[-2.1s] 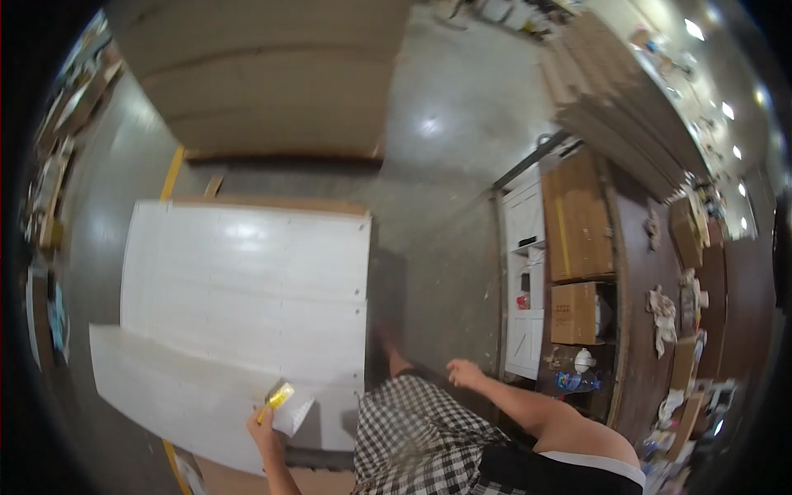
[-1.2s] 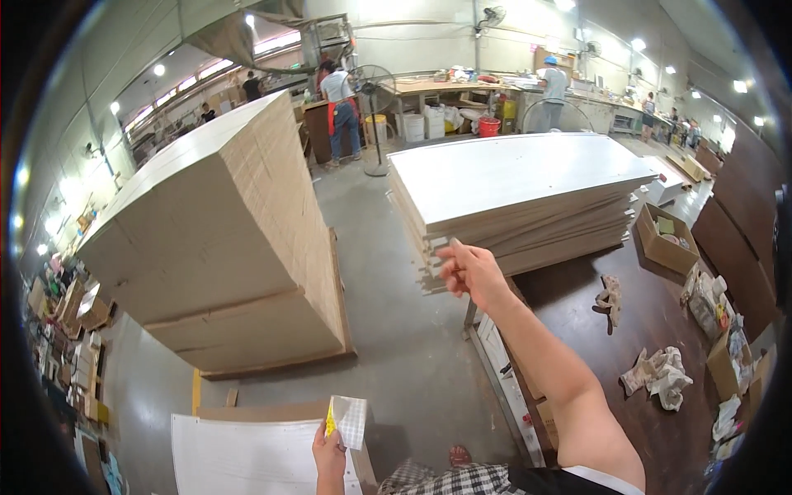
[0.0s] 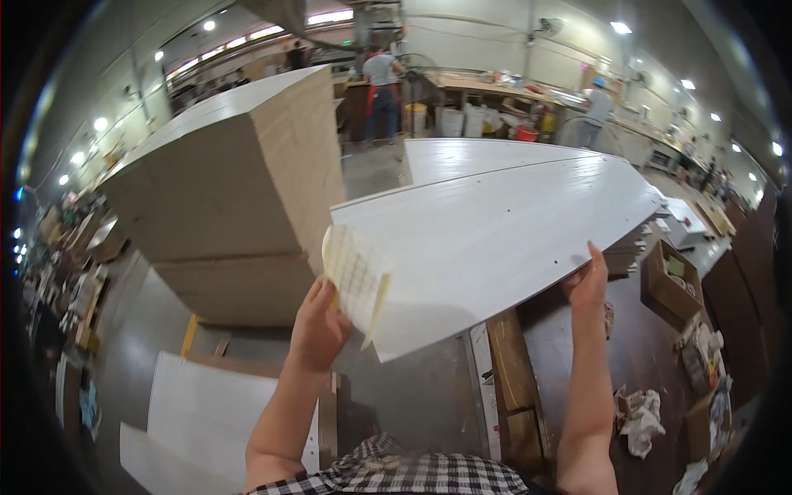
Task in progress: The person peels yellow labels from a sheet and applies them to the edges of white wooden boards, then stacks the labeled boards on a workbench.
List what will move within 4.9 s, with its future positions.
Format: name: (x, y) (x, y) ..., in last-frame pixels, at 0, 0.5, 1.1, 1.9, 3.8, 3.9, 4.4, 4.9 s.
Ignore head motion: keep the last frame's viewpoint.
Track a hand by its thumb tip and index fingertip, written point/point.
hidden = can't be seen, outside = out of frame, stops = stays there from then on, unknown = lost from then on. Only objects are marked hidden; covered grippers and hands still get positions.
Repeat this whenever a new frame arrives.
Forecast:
sheet of yellow labels: (355, 277) (356, 304) (273, 413) outside outside outside outside outside
long white wooden board: (501, 235) (483, 260) (392, 303) (261, 486) outside outside outside (194, 492)
left hand: (327, 282)/(343, 267) (325, 305)/(334, 303) (256, 429)/(262, 415) outside outside outside outside outside
right hand: (590, 243)/(578, 237) (589, 265)/(572, 262) (520, 324)/(504, 291) (418, 329)/(382, 337) outside outside outside outside

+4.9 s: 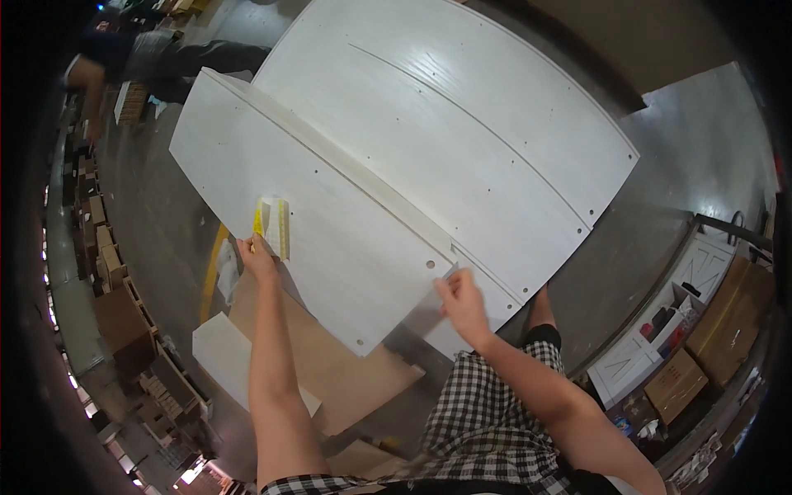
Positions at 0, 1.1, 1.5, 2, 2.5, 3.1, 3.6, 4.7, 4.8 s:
sheet of yellow labels: (271, 223) (247, 244) (242, 243) (244, 246) (242, 245) (238, 243) (455, 304) (471, 303) (464, 312)
left hand: (254, 235)/(260, 238) (237, 251)/(242, 252) (234, 253)/(236, 252) (234, 255)/(237, 256) (234, 257)/(237, 258) (228, 256)/(232, 257) (425, 301)/(424, 299) (456, 312)/(454, 307) (448, 315)/(446, 311)
right hand: (434, 288)/(442, 298) (441, 282)/(438, 264) (434, 279)/(430, 256) (437, 284)/(430, 261) (435, 283)/(429, 262) (432, 282)/(429, 258) (511, 278)/(508, 257) (501, 286)/(504, 281) (492, 277)/(494, 278)

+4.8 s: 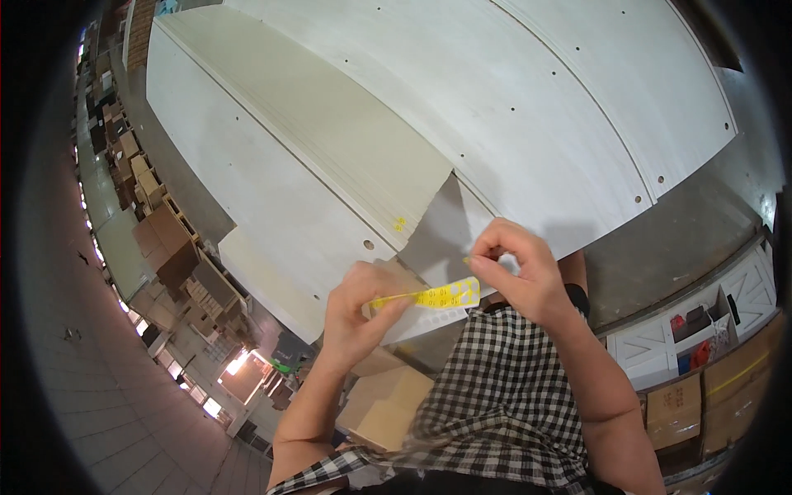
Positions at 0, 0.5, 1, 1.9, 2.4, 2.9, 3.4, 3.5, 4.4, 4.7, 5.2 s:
sheet of yellow labels: (431, 298) (427, 295) (428, 297) (420, 303) (414, 295) (405, 290) (419, 293) (419, 286) (415, 279) stops
small round yellow label: (467, 260) (398, 231) (393, 229) (391, 226) (382, 229) stops
small round yellow label: hidden hidden hidden hidden hidden hidden hidden hidden (420, 216) (397, 213) (389, 212)
left hand: (406, 299)/(404, 293) (395, 295)/(393, 286) (397, 297)/(391, 289) (396, 296)/(390, 289) (388, 295)/(381, 289) (382, 293)/(376, 290) (392, 298)/(388, 295) (396, 296)/(394, 294) (390, 285)/(386, 285) (386, 287)/(382, 288) (384, 284)/(378, 285)
right hand: (476, 262)/(482, 262) (407, 235)/(408, 237) (404, 233)/(404, 237) (430, 255)/(402, 231) (415, 251)/(415, 217) (405, 252)/(407, 228) (458, 244)/(455, 225) (462, 277)/(456, 258) (424, 221)/(424, 224) (404, 219)/(404, 221) (398, 218)/(402, 220)

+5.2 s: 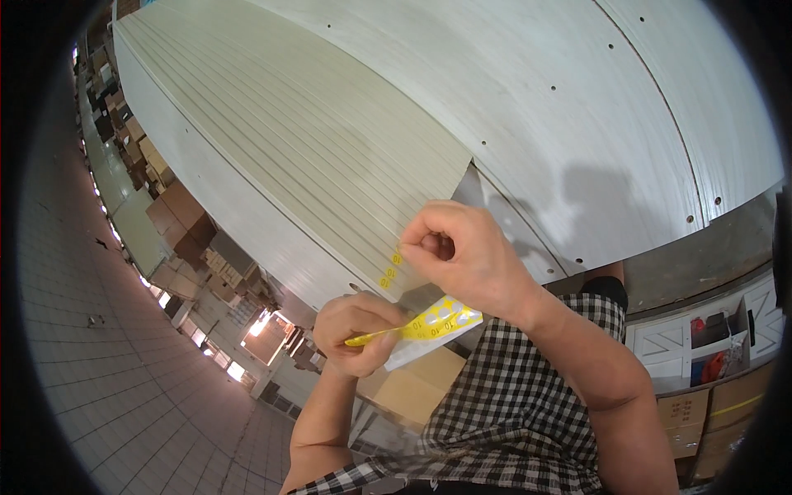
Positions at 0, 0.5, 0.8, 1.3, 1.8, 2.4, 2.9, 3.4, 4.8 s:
sheet of yellow labels: (428, 327) (427, 329) (421, 338) (426, 341) (438, 326) (443, 338) (442, 339) (423, 339) (441, 340)
small round yellow label: hidden hidden hidden hidden (440, 248) (407, 238) stops
left hand: (396, 329)/(389, 329) (397, 328)/(385, 328) (393, 328)/(384, 326) (408, 337)/(403, 342) (405, 332)/(403, 328) (405, 337)/(401, 334) (411, 340)/(405, 336) (421, 334)/(418, 330) (412, 351)/(400, 343)
right hand: (414, 248)/(418, 250) (411, 242)/(421, 244) (436, 267)/(403, 240) (465, 323)/(451, 310) (451, 253)/(456, 256) (416, 242)/(424, 245) (469, 257)/(436, 238) (457, 321)/(457, 316) (415, 237)/(417, 238)

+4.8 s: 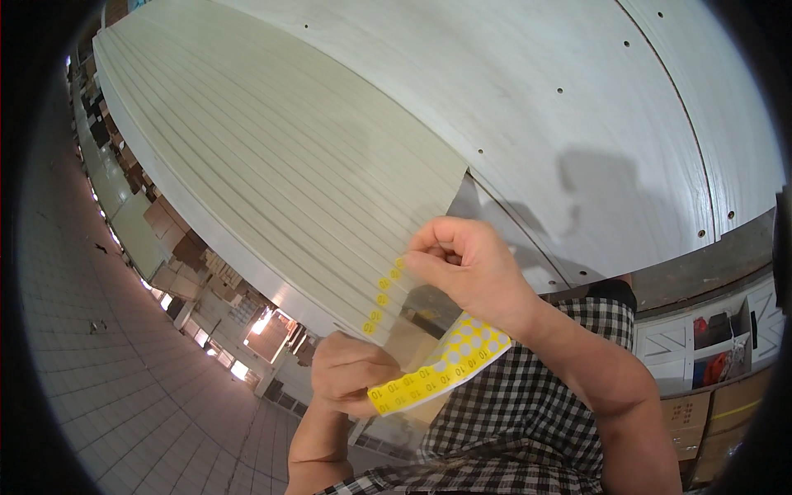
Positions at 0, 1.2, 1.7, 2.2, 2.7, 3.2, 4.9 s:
left hand: (409, 383)/(397, 374) (436, 365)/(428, 351) (423, 370)/(417, 367) (398, 371)/(399, 368) (397, 374)/(397, 369) (394, 364)/(388, 366) (387, 374)/(396, 369)
right hand: (410, 264)/(412, 264) (471, 358)/(472, 338) (467, 359)/(475, 356) (422, 248)/(427, 247) (423, 253)/(430, 252) (462, 305)/(433, 281) (448, 260)/(430, 243)

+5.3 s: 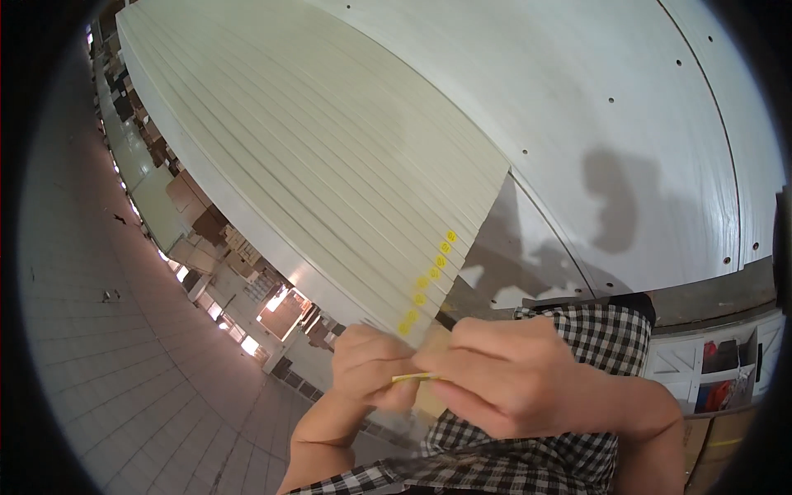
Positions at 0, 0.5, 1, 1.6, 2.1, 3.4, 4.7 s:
sheet of yellow labels: (423, 376) (427, 378) (464, 388) (461, 385) (464, 383) (477, 386) (494, 377)
left hand: (417, 367)/(419, 362) (412, 376)/(427, 366) (392, 376)/(411, 378) (396, 378)/(410, 371) (414, 365)/(428, 360) (415, 383)/(421, 378) (432, 361)/(444, 358)
right hand: (454, 378)/(453, 372) (448, 394)/(471, 400) (468, 228)/(467, 235) (465, 232)/(467, 231) (482, 324)/(466, 290) (476, 226)/(475, 231) (505, 256)/(483, 218)

